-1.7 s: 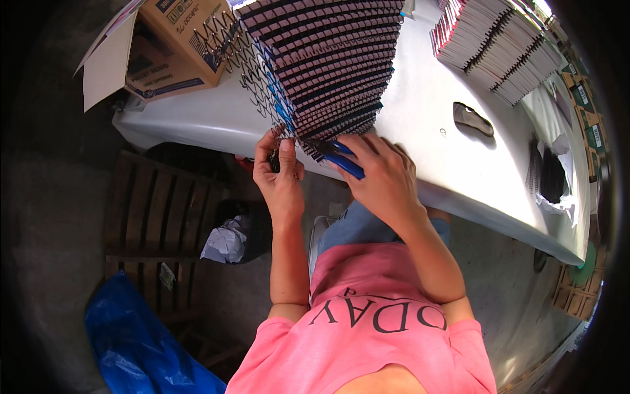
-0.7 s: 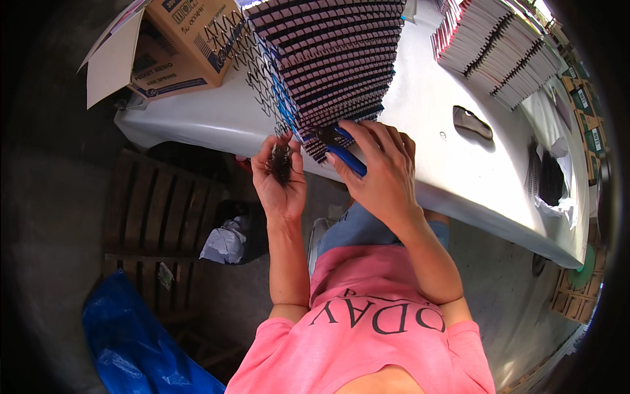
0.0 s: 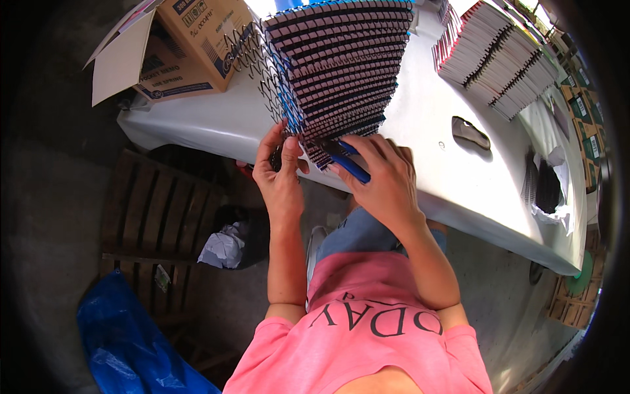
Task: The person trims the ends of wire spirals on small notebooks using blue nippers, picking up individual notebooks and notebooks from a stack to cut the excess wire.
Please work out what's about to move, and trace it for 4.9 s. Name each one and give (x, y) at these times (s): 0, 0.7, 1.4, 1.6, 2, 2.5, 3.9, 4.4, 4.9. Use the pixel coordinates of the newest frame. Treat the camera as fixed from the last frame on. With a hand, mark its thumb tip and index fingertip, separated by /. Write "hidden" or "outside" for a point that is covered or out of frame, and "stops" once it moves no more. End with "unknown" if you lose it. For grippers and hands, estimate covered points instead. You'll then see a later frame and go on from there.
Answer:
blue-handled nippers: (343, 156) (333, 150) (347, 146) (339, 141) (336, 142) (342, 138) (434, 164) (391, 149) (344, 133)
left hand: (289, 135)/(287, 126) (291, 142)/(289, 131) (293, 142)/(284, 121) (293, 137)/(287, 123) (295, 135)/(293, 128) (291, 136)/(285, 121) (197, 233)/(210, 230) (278, 148)/(255, 118) (283, 104)/(281, 93)
right hand: (338, 166)/(350, 139) (331, 161)/(342, 132) (344, 158)/(356, 126) (337, 156)/(349, 124) (345, 159)/(348, 129) (345, 150)/(353, 116) (420, 173)/(426, 146) (383, 163)/(391, 130) (334, 147)/(351, 114)

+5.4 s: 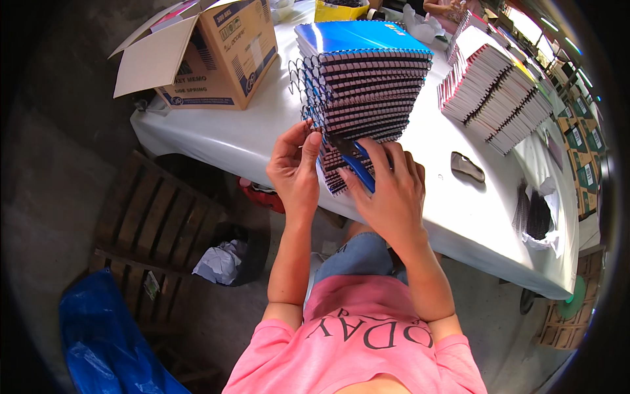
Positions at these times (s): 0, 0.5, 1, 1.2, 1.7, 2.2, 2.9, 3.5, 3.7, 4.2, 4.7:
blue-handled nippers: (353, 159) (352, 157) (357, 153) (352, 152) (364, 146) (352, 146) (368, 143) (352, 141) (351, 138) (364, 136) (358, 81)
bunch of black wire offcuts: hidden hidden hidden hidden hidden hidden (288, 147) (297, 126) stops
left hand: (314, 132)/(308, 121) (310, 133)/(306, 121) (310, 134)/(303, 119) (310, 136)/(298, 118) (311, 135)/(307, 119) (312, 138)/(310, 122) (269, 124)/(287, 114) (311, 107)/(309, 112) (308, 107)/(308, 110) stops
right hand: (349, 173)/(365, 144) (342, 170)/(359, 145) (352, 162)/(368, 136) (345, 162)/(361, 138) (355, 157)/(373, 130) (342, 157)/(362, 132) (360, 156)/(376, 124) (348, 151)/(366, 123) (347, 153)/(362, 126) (357, 150)/(372, 117) (341, 106)/(361, 59)

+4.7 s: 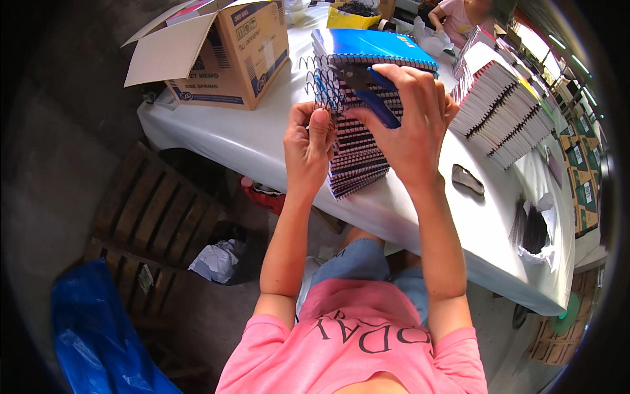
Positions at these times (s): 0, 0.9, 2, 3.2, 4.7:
blue-handled nippers: (370, 90) (368, 138) (364, 135) (371, 128) (433, 170)
bunch of black wire offcuts: (307, 129) (305, 134) (308, 132) (298, 122) (228, 248)
left hand: (319, 108)/(324, 113) (319, 116)/(323, 118) (322, 114)/(326, 108) (324, 98)/(321, 91) (215, 243)/(220, 240)
right hand: (352, 112)/(375, 69) (360, 152)/(376, 125) (364, 150)/(378, 119) (368, 144)/(379, 117) (413, 182)/(425, 154)

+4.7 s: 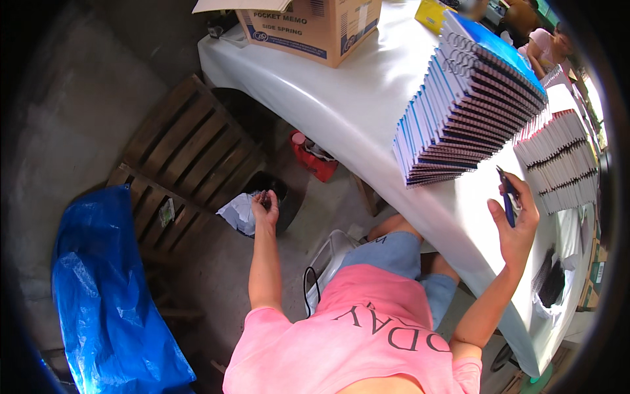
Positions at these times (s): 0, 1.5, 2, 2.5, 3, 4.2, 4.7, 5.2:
blue-handled nippers: (508, 195) (488, 130) (482, 129) (490, 121) (495, 128) (516, 184) (515, 209) (501, 163)
left hand: (253, 193)/(260, 191) (460, 70)/(440, 46) (460, 74)/(442, 46) (457, 80)/(430, 34) (456, 82)/(436, 35) (268, 170)/(270, 168) (255, 190)/(250, 191) (428, 81)/(416, 26)
right hand: (488, 199)/(504, 176) (481, 145)/(505, 118) (472, 137)/(494, 121) (477, 129)/(505, 111) (480, 136)/(505, 115) (500, 187)/(517, 162) (504, 213)/(521, 193) (488, 166)/(506, 136)

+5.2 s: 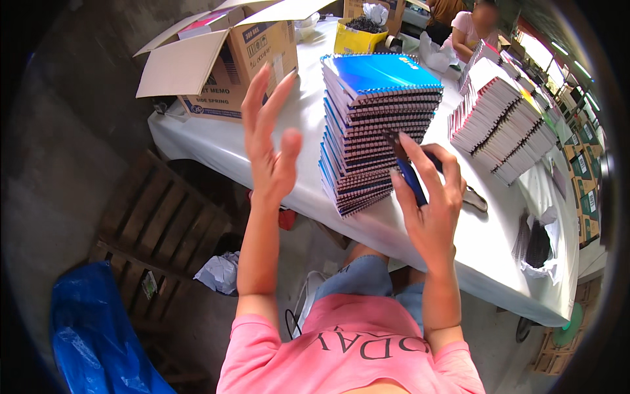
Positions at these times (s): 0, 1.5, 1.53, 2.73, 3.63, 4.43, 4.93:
blue-handled nippers: (406, 167) (376, 149) (376, 150) (376, 159) (372, 163) (363, 167) (364, 169)
left hand: (300, 131)/(291, 82) (337, 81)/(352, 70) (337, 82)/(351, 70) (331, 78)/(346, 68) stops
right hand: (395, 175)/(403, 141) (370, 158)/(378, 129) (371, 158)/(377, 130) (369, 168)/(384, 136) (369, 170)/(380, 142) (358, 177)/(372, 147) (359, 176)/(366, 158)

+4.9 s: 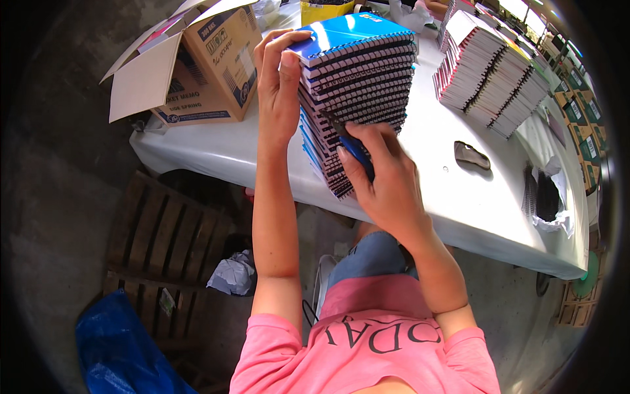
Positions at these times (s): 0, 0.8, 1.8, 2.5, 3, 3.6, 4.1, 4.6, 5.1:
blue-handled nippers: (350, 145) (349, 147) (355, 168) (351, 159) (356, 165) (353, 167) (364, 169) (355, 174) (361, 176)
left hand: (288, 52)/(308, 39) (287, 55)/(309, 40) (287, 56)/(308, 40) (284, 56)/(303, 38) (279, 48)/(300, 32) (269, 52)/(290, 31) (275, 50)/(298, 29) (275, 52)/(294, 30) (269, 51)/(297, 29)
right hand: (346, 153)/(351, 132) (343, 157)/(351, 132) (346, 174)/(356, 150) (351, 166)/(350, 154) (350, 172)/(354, 160) (351, 174)/(359, 149) (356, 178)/(366, 152) (352, 182)/(358, 158) (354, 181)/(356, 169)

